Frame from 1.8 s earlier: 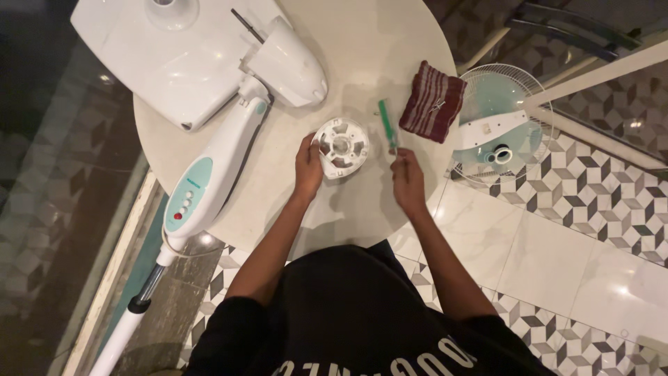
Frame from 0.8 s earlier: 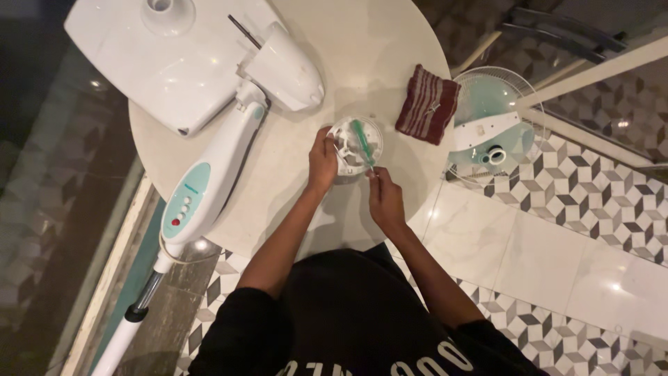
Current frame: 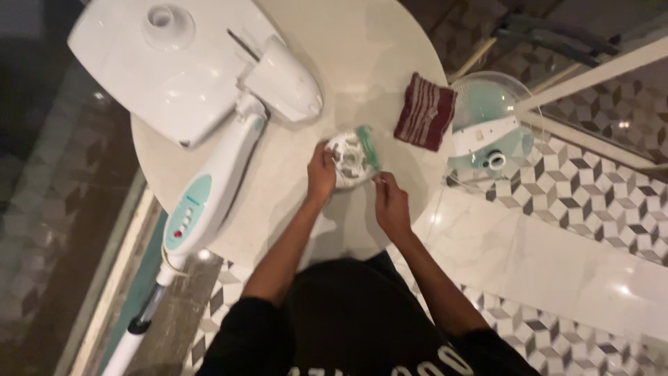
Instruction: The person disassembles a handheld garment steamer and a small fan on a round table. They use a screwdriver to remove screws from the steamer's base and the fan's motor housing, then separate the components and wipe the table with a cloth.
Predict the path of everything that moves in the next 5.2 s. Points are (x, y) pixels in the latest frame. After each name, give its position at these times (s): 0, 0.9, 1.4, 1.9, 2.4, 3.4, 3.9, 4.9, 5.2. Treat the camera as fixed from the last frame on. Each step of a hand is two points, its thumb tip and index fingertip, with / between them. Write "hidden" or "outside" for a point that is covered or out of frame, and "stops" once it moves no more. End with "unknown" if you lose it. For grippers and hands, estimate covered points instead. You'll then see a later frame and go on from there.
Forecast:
round white plastic motor cover: (351, 159) (353, 158) (356, 146) (356, 146) (364, 144) (358, 147) (353, 149) (350, 155) (348, 156)
green-handled screwdriver: (371, 155) (404, 118) (410, 88) (413, 96) (407, 90) (387, 102) (376, 106) (371, 125) (375, 136)
left hand: (328, 149)/(330, 141) (329, 149)/(336, 141) (332, 136)/(340, 130) (332, 137)/(339, 131) (339, 131)/(347, 127) (336, 133)/(346, 126) (329, 137)/(338, 131) (330, 147)/(335, 141) (327, 151)/(332, 144)
right hand: (380, 182)/(378, 179) (392, 152)/(385, 143) (384, 112)/(442, 66) (413, 89)/(406, 94) (393, 89)/(406, 76) (374, 103)/(382, 93) (368, 110)/(394, 72) (370, 125)/(377, 109) (376, 138)/(385, 123)

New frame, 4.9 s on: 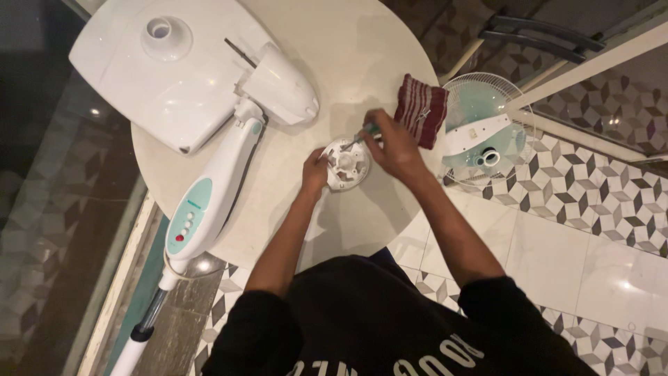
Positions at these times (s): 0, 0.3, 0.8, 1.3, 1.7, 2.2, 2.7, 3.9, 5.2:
round white plastic motor cover: (345, 164) (343, 165) (338, 151) (339, 156) (353, 153) (346, 166) (338, 183) (351, 165) (352, 143)
green-handled screwdriver: (363, 134) (368, 144) (405, 158) (379, 175) (395, 162) (383, 164) (367, 174) (404, 165) (404, 156)
left hand: (326, 156)/(330, 150) (322, 161)/(327, 154) (332, 174)/(333, 161) (333, 185)/(338, 171) (341, 187)/(351, 174) (336, 192)/(349, 181) (329, 190)/(339, 182) (333, 162)/(337, 150) (340, 136)/(340, 127)
right hand: (363, 134)/(369, 118) (369, 146)/(377, 132) (422, 172)/(428, 172) (389, 187)/(390, 179) (399, 163)/(394, 177) (363, 172)/(371, 174) (351, 183)/(359, 186) (412, 179)/(422, 170) (413, 167)/(423, 157)

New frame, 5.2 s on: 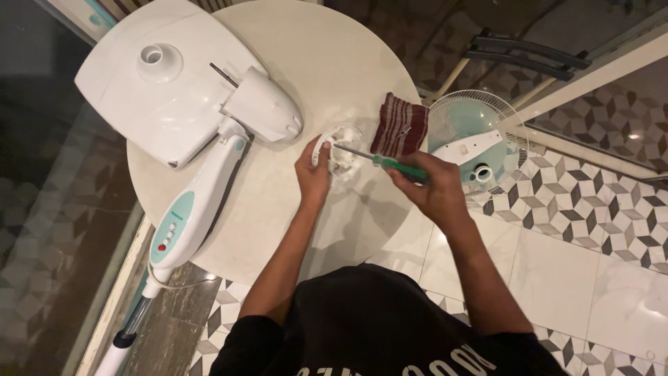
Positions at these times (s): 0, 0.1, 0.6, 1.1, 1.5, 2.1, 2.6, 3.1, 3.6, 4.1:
round white plastic motor cover: (339, 150) (337, 149) (334, 150) (328, 152) (335, 161) (338, 164) (322, 169) (313, 193) (316, 186) (317, 184)
green-handled screwdriver: (382, 161) (382, 161) (375, 162) (371, 167) (368, 175) (383, 190) (384, 193) (377, 197) (369, 193) (372, 183)
left hand: (327, 143)/(328, 135) (328, 141)/(328, 134) (325, 141)/(324, 132) (321, 146)/(321, 138) (321, 158)/(325, 161) (327, 161)/(327, 157) (307, 171)/(309, 169) (305, 211)/(313, 195) (316, 210)/(324, 196) (321, 214)/(328, 200)
right hand: (390, 172)/(400, 161) (392, 173)/(405, 165) (382, 178)/(393, 168) (381, 172)/(390, 169) (375, 187)/(382, 172) (387, 202)/(394, 193) (388, 206)/(393, 199) (381, 208)/(388, 200) (373, 205)/(382, 196) (375, 199)/(383, 189)

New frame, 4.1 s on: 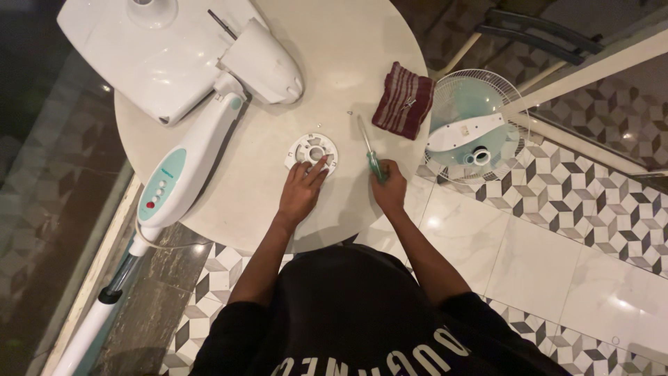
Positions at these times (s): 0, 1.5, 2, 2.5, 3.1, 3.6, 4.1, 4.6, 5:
green-handled screwdriver: (372, 155) (384, 130) stops
left hand: (317, 184)/(325, 170) (318, 158)/(316, 139) (315, 168)/(305, 142) (312, 172)/(304, 152) (321, 172)/(302, 150) (332, 177)/(308, 160) (328, 178)/(303, 160) (325, 126)/(317, 112) (327, 122)/(320, 110)
right hand: (373, 172)/(382, 163) (378, 142)/(388, 135) (333, 170)/(340, 153) (330, 173)/(337, 154) (346, 181)/(345, 150) (358, 178)/(351, 149) (349, 167)/(345, 149) (356, 116)/(354, 109) (358, 105)/(353, 97)

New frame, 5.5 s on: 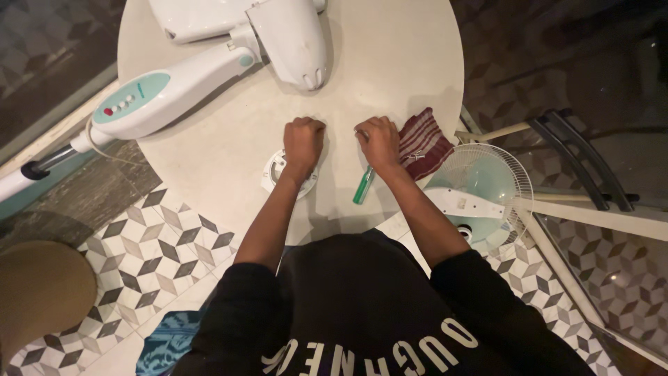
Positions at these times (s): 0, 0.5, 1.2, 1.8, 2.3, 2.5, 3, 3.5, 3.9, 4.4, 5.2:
round white plastic motor cover: (282, 173) (282, 173) (282, 173) (282, 173) (282, 173) (282, 173) (282, 173) (282, 173) (282, 173) (282, 173) (318, 166)
small metal screw: (344, 132) (342, 132) (345, 187) hidden hidden hidden hidden hidden hidden hidden hidden
small metal screw: (321, 129) (334, 133) (338, 185) hidden hidden hidden hidden hidden hidden hidden hidden
left hand: (320, 129)/(323, 128) (332, 137)/(332, 130) (339, 188)/(344, 181) (400, 170)/(401, 167) (425, 148)/(439, 124) (421, 161)/(429, 128) (417, 167)/(426, 126) (417, 167)/(425, 127) (416, 165)/(418, 133) (379, 178)/(377, 147) (314, 190)/(298, 150)
right hand: (357, 134)/(357, 130) (347, 139)/(349, 133) (346, 192)/(349, 186) (407, 175)/(408, 167) (441, 137)/(443, 128) (437, 136)/(436, 128) (434, 139)/(435, 132) (436, 142)/(436, 134) (448, 141)/(448, 134) (398, 162)/(398, 155) (333, 181)/(344, 166)

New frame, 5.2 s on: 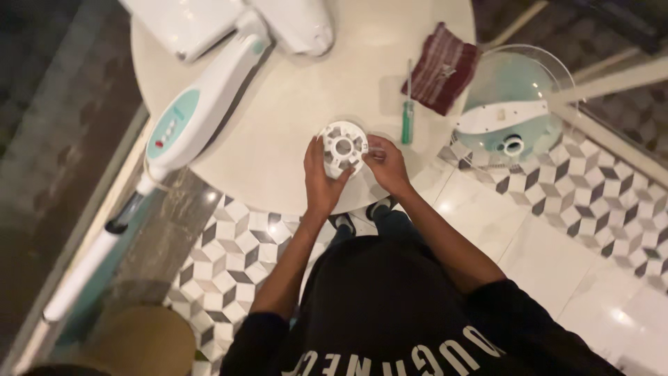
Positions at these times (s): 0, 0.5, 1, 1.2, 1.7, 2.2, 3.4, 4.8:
round white plastic motor cover: (342, 148) (414, 174) (491, 202) (498, 217) (500, 207) (519, 187) (535, 154) (578, 141)
left hand: (351, 171)/(320, 138) (421, 187)/(412, 154) (491, 206)/(493, 189) (499, 221)/(499, 204) (490, 204)/(494, 193) (507, 188)/(505, 177) (532, 166)/(523, 151) (548, 188)/(543, 165)
right hand: (364, 155)/(368, 136) (448, 190)/(452, 172) (534, 221)/(534, 208) (544, 231)/(539, 218) (539, 223)/(539, 213) (550, 193)/(553, 185) (548, 161)/(550, 153) (568, 173)/(571, 157)

